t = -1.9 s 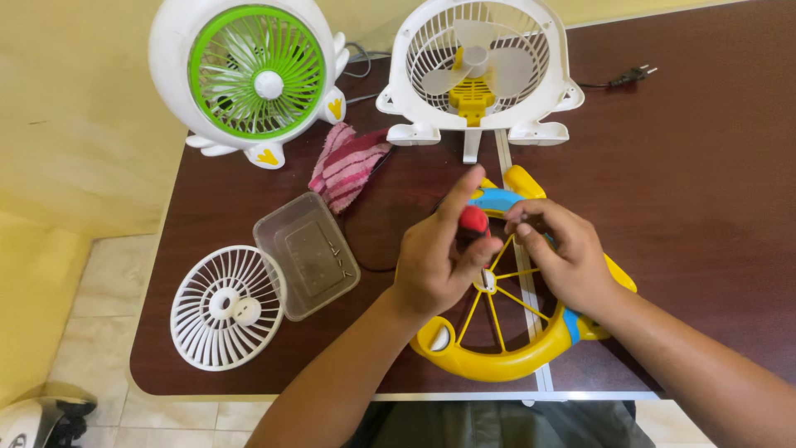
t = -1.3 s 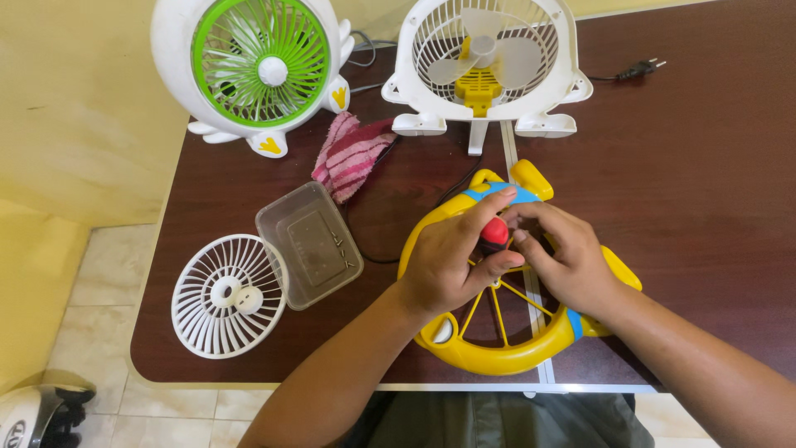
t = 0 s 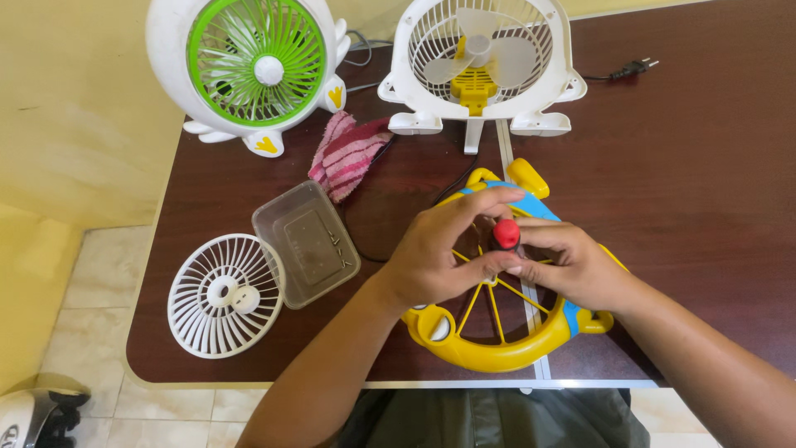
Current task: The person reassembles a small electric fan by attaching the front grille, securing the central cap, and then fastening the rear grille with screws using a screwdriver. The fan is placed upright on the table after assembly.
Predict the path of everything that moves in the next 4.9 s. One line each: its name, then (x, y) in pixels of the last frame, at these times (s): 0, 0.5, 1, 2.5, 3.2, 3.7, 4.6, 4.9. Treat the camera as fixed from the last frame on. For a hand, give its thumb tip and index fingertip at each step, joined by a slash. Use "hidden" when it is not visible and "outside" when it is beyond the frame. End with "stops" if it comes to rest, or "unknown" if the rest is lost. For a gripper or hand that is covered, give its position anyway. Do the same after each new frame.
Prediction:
red and black screwdriver: (505, 241) (507, 234) (509, 229) (495, 235) (493, 238) (489, 243) (493, 234) (498, 234)
left hand: (515, 268)/(514, 197) (512, 255)/(523, 210) (510, 252)/(513, 193) (505, 249)/(513, 211) (506, 260)/(506, 211) (506, 263)/(506, 220) (506, 249)/(502, 205) (495, 247)/(512, 210)
right hand: (511, 270)/(498, 252) (503, 268)/(494, 262) (504, 266)/(499, 238) (500, 259)/(490, 245) (492, 268)/(483, 236) (490, 270)/(489, 249) (502, 263)/(489, 255) (504, 258)/(489, 250)

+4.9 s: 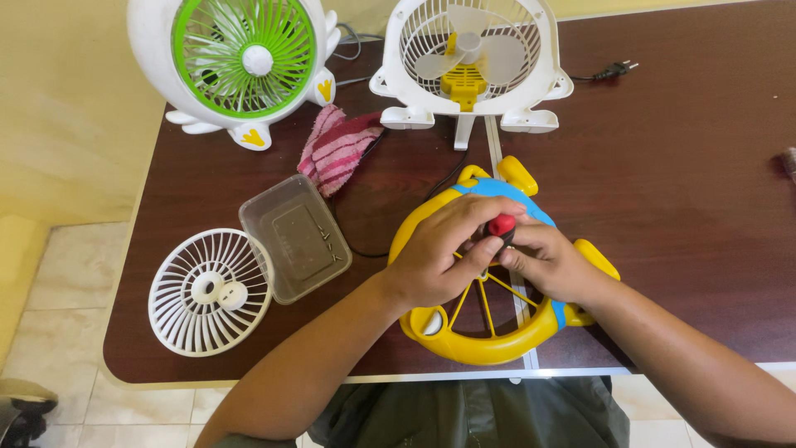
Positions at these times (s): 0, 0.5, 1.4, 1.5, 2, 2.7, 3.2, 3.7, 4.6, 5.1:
red and black screwdriver: (499, 233) (490, 231) (497, 247) (497, 249) (486, 249) (495, 243) (492, 248) (502, 248) (413, 201) hidden
left hand: (495, 246)/(513, 209) (501, 248)/(511, 194) (494, 266)/(531, 230) (494, 267)/(522, 235) (500, 268)/(525, 245) (504, 263)/(526, 230) (508, 276)/(521, 231) (502, 246)/(517, 232) (421, 204)/(404, 163) (386, 240)/(383, 209)
right hand: (499, 258)/(484, 249) (503, 262)/(484, 240) (498, 269)/(496, 265) (493, 275)/(518, 256) (496, 265)/(476, 250) (496, 273)/(485, 239) (488, 279)/(482, 249) (494, 280)/(486, 253) (487, 267)/(477, 256) (455, 263)/(447, 252)

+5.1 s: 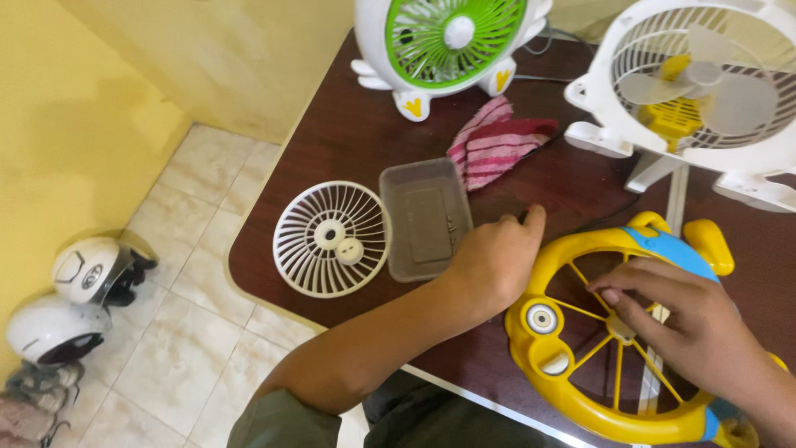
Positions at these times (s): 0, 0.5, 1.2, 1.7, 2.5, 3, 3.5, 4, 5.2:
round white fan grille: (331, 238) (331, 238) (331, 238) (331, 238) (329, 223) (329, 230) (305, 233) (351, 228) (612, 271)
small white round cap: (350, 250) (350, 250) (350, 250) (350, 250) (334, 234) (329, 235) (329, 235) (396, 228) (758, 313)
left hand: (523, 246)/(529, 212) (535, 256)/(522, 225) (440, 252)/(428, 228) (334, 244)/(322, 228) (267, 222)/(254, 222) (254, 222)/(244, 214) (223, 233)/(230, 224) (263, 212)/(275, 203) (583, 205)/(583, 198)
right hand: (606, 300)/(596, 284) (562, 268)/(553, 257) (479, 262)/(472, 248) (372, 252)/(363, 237) (325, 242)/(323, 222) (321, 243)/(320, 224) (326, 248)/(317, 220) (397, 248)/(386, 208) (775, 348)/(787, 298)

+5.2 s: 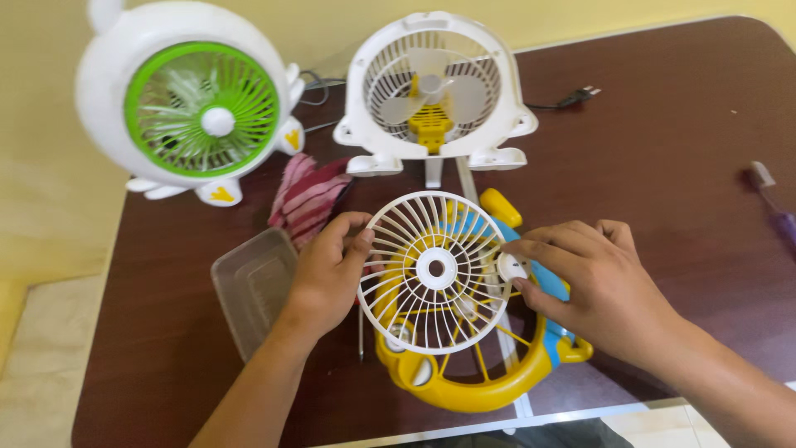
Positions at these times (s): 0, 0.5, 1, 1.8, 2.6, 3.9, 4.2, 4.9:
yellow and blue fan front housing: (470, 309) (470, 309) (470, 309) (459, 311) (470, 296) (482, 277) (484, 277) (487, 266)
round white fan grille: (437, 270) (483, 264) (493, 271) (422, 253) (433, 261) (455, 262) (482, 268) (484, 248)
small white round cap: (512, 266) (598, 246) (625, 244) (612, 246) stops
left hand: (370, 233)/(375, 225) (428, 220)/(428, 215) (440, 227)/(441, 221) (358, 206)/(368, 202) (364, 211)/(376, 206) (391, 226)/(399, 217) (425, 247)/(426, 229) (444, 325)/(440, 228)
right hand: (523, 290)/(512, 251) (602, 266)/(599, 231) (622, 258)/(630, 226) (508, 264)/(497, 240) (514, 278)/(513, 261) (539, 228)/(536, 217) (531, 235)/(524, 223) (538, 228)/(537, 218)

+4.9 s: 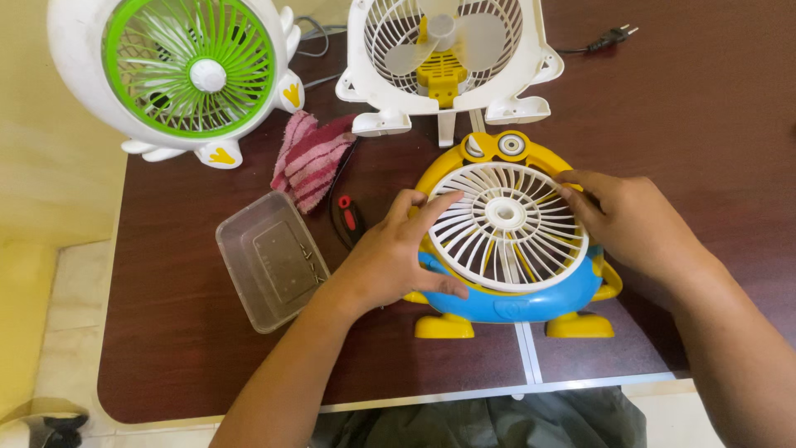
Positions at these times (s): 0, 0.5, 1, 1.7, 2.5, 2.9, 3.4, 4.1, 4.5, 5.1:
yellow and blue fan front housing: (507, 239) (506, 237) (506, 238) (511, 237) (487, 245) stops
round white fan grille: (505, 220) (503, 219) (505, 217) (508, 220) (502, 219) (504, 220) (504, 223) (474, 236) stops
left hand: (461, 302)/(457, 199) (454, 281)/(456, 192) (473, 287)/(452, 192) (489, 289)/(471, 213) (478, 261)/(462, 206) (482, 262)/(468, 207) (499, 256)/(487, 207) (476, 246)/(472, 205) (527, 245)/(530, 219) (609, 238)/(620, 212)
right hand: (565, 197)/(565, 187) (564, 191)/(561, 175) (561, 189)/(558, 171) (567, 182)/(566, 167) (516, 240)/(503, 207) (516, 241)/(510, 205) (530, 238)/(521, 200) (531, 236)/(527, 214) (631, 233)/(634, 201) (671, 240)/(681, 200)

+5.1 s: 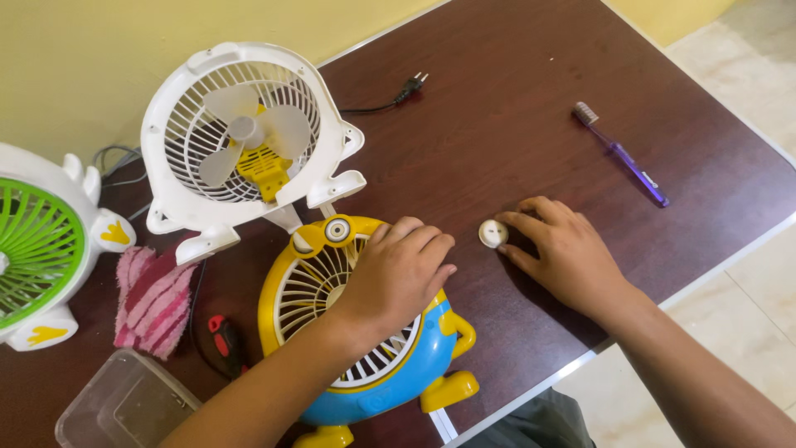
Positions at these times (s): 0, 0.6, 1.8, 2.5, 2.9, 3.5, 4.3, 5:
small white round cap: (493, 233) (423, 255) (335, 313) (333, 304) (330, 305) (333, 303) (331, 302) (329, 309)
left hand: (452, 272)/(452, 246) (386, 261)/(382, 241) (340, 324)/(337, 294) (339, 319)/(335, 288) (346, 319)/(331, 289) (345, 319)/(334, 289) (344, 320)/(325, 290) (320, 303)/(321, 273)
right hand: (505, 251)/(500, 217) (443, 273)/(431, 237) (365, 306)/(336, 267) (358, 300)/(340, 276) (353, 308)/(341, 276) (360, 308)/(357, 281) (354, 293)/(351, 276) (361, 280)/(353, 272)

